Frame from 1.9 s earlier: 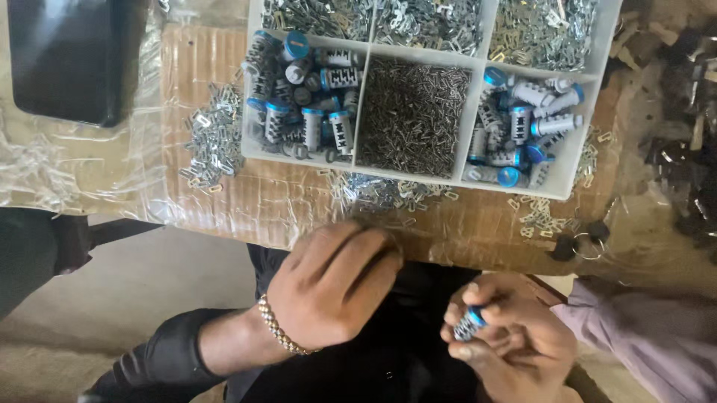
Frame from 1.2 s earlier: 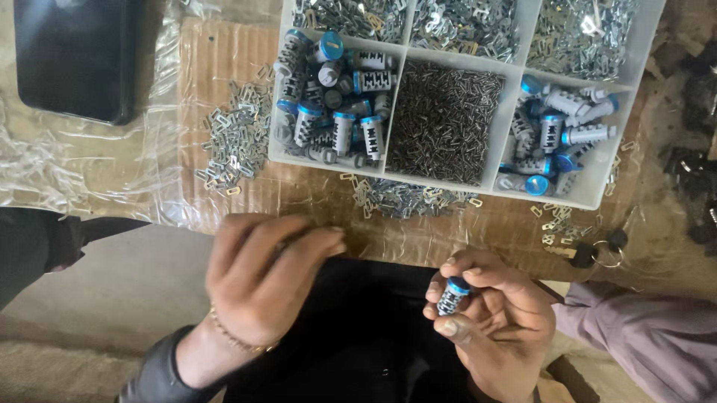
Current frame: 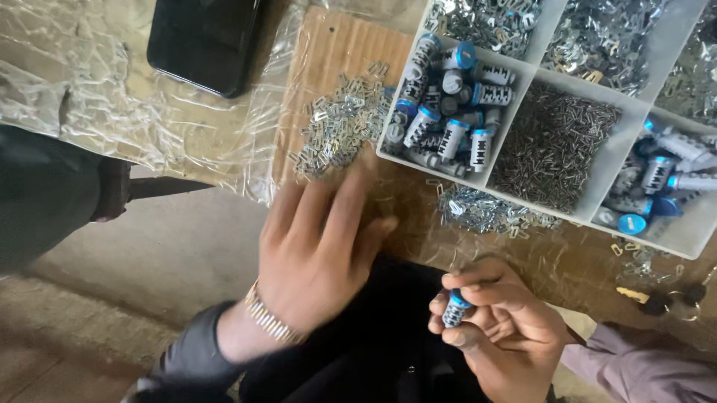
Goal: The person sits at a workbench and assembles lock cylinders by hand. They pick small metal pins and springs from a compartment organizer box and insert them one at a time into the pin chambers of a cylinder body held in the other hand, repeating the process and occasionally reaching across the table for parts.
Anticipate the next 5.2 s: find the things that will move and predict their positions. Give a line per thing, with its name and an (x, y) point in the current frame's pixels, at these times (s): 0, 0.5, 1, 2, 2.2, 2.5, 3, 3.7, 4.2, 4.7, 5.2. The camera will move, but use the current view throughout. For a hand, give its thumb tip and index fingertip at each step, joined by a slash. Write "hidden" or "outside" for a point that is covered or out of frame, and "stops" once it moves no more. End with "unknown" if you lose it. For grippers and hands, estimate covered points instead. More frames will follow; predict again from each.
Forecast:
grey lock cylinder with blue cap: (455, 309) (494, 333) (573, 359) (589, 363) (587, 350) (564, 345) (667, 401) (579, 356) (466, 331) (501, 332) (541, 338)
left hand: (395, 220)/(385, 175) (396, 262)/(408, 211) (514, 322)/(537, 315) (519, 308)/(555, 289) (529, 328)/(561, 323) (576, 372)/(620, 367) (625, 342)/(653, 314) (583, 366)/(622, 364) (431, 316)/(445, 277) (380, 267)/(390, 259) (497, 321)/(513, 326)
right hand: (447, 327)/(466, 296) (483, 352)/(510, 319) (556, 377)/(590, 343) (576, 380)/(612, 349) (576, 373)/(612, 335) (554, 370)/(583, 338) outside/(692, 395) (570, 374)/(598, 344) (465, 354)/(482, 322) (491, 352)/(516, 320) (527, 359)/(560, 322)

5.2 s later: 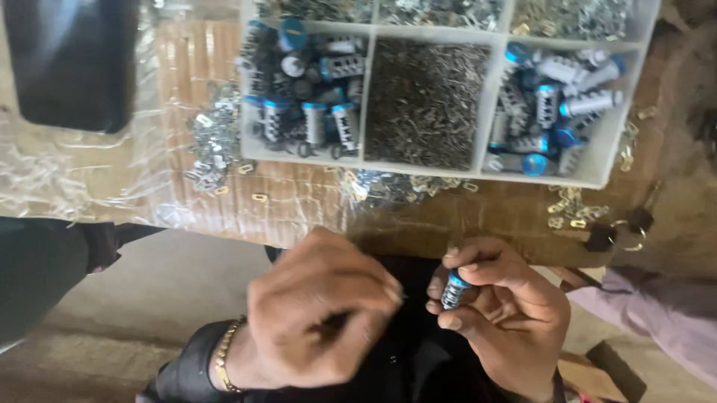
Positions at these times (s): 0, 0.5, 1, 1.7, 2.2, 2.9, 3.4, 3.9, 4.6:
grey lock cylinder with blue cap: (454, 290) (490, 305) (570, 327) (580, 326) (524, 302) (530, 305) (598, 357) (689, 303) (499, 262)
black-headed keys on a ring: (622, 231) (622, 231) (622, 231) (622, 231) (622, 231) (622, 231) (622, 231) (641, 251) (384, 276)
left hand: (378, 284)/(381, 287) (478, 323)/(508, 323) (521, 298)/(562, 262) (538, 268)/(567, 218) (455, 277)/(465, 272) (548, 326)/(575, 329) (614, 378)/(636, 352) (646, 304)/(668, 288) (411, 286)/(418, 258)
right hand: (446, 315)/(467, 270) (476, 325)/(504, 288) (549, 345)/(580, 312) (571, 346)/(604, 317) (514, 326)/(540, 286) (520, 322)/(543, 283) (586, 371)/(620, 349) (677, 304)/(709, 304) (502, 258)/(521, 251)

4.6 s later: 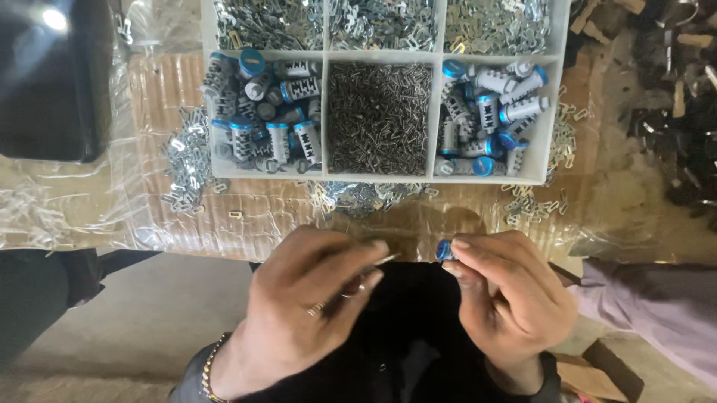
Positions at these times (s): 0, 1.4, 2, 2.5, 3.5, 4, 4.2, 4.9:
grey lock cylinder with blue cap: (448, 251) (461, 221) (467, 221) (462, 245) (403, 316) hidden hidden hidden
black-headed keys on a ring: (356, 280) (439, 249) (441, 258) (335, 272) (395, 311) hidden hidden hidden
left hand: (372, 280)/(373, 252) (473, 254)/(494, 228) (464, 253)/(477, 237) (401, 274)/(411, 260) (426, 341)/(407, 285) unknown
right hand: (451, 247)/(465, 238) (483, 244)/(493, 215) (488, 232)/(498, 214) (471, 242)/(479, 226) (405, 300)/(418, 288) (463, 197)/(463, 162) (453, 193)/(450, 172) (499, 110)/(498, 61)

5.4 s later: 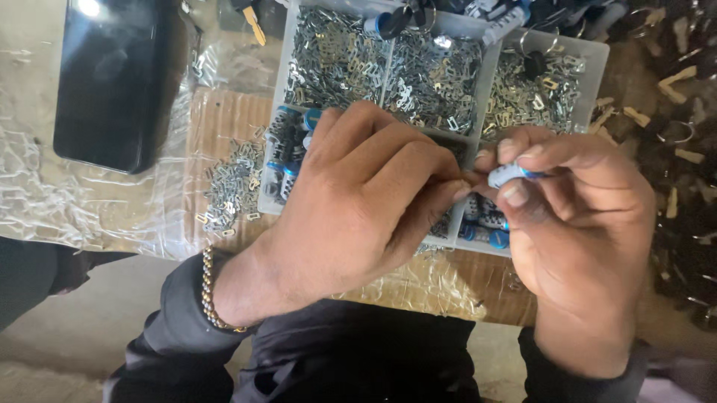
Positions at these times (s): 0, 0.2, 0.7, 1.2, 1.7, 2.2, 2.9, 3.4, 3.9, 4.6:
grey lock cylinder with blue cap: (511, 175) (504, 167) (489, 186) (486, 178) (482, 179) (480, 178) (497, 165) (488, 179) (482, 189) (499, 168)
left hand: (455, 189)/(443, 172) (469, 188)/(458, 169) (467, 185)/(459, 163) (465, 192)/(453, 171) (465, 185)/(447, 168) (461, 193)/(448, 174) (446, 188)/(451, 170) (448, 184)/(436, 164) (449, 202)/(437, 188) outside/(508, 386)
right hand: (511, 193)/(526, 169) (509, 176)/(525, 140) (485, 194)/(512, 158) (481, 192)/(504, 155) (484, 192)/(502, 155) (475, 193)/(499, 171) (481, 189)/(520, 141) (480, 195)/(511, 151) (475, 200)/(502, 172) (486, 190)/(524, 150)

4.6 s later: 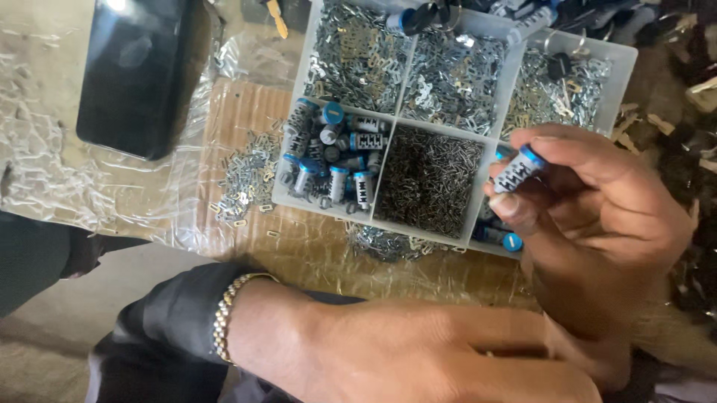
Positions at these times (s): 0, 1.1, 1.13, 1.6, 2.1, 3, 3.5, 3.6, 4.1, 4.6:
grey lock cylinder with blue cap: (518, 170) (504, 187) (505, 187) (464, 179) (432, 190) (483, 182) (507, 166) (510, 169) (507, 181) (521, 167)
left hand: outside/(518, 392) (468, 194)/(478, 169) (467, 193)/(478, 168) (414, 192)/(440, 165) (402, 203)/(416, 171) (454, 197)/(452, 178) (460, 185)/(461, 161) (468, 177)/(471, 154) (481, 194)/(475, 175) (462, 165)/(459, 144)
right hand: (503, 192)/(544, 153) (497, 199)/(526, 158) (496, 200)/(525, 160) (452, 211)/(484, 158) (425, 221)/(450, 169) (473, 215)/(493, 158) (496, 191)/(526, 145) (499, 192)/(533, 150) (498, 202)/(529, 174) (508, 192)/(548, 142)

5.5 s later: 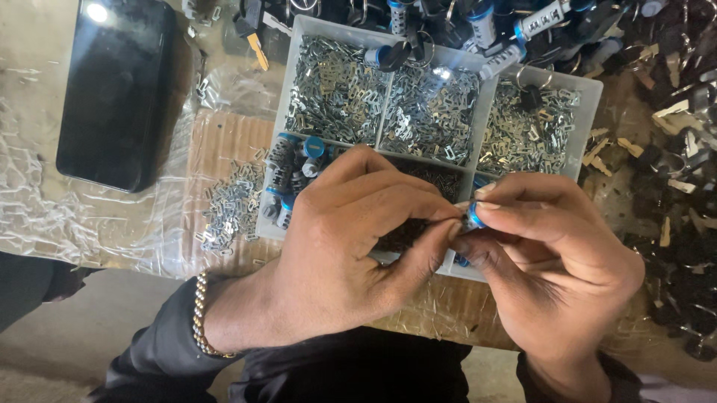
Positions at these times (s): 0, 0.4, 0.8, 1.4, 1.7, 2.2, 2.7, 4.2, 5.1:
grey lock cylinder with blue cap: (469, 217) (471, 218) (474, 222) (477, 222) (488, 207) (480, 220) (529, 242) (599, 362) (397, 372)
left hand: (446, 231)/(442, 212) (451, 226)/(450, 206) (457, 235)/(455, 217) (444, 234)/(442, 216) (444, 211)/(432, 200) (456, 238)/(449, 216) (427, 238)/(424, 227) outside (263, 322)/(237, 277)
right hand: (471, 234)/(489, 201) (468, 235)/(490, 198) (467, 239)/(494, 209) (479, 232)/(506, 204) (479, 219)/(518, 179) (477, 230)/(504, 196) (505, 257)/(560, 204) (577, 384)/(627, 374) (399, 395)/(406, 360)

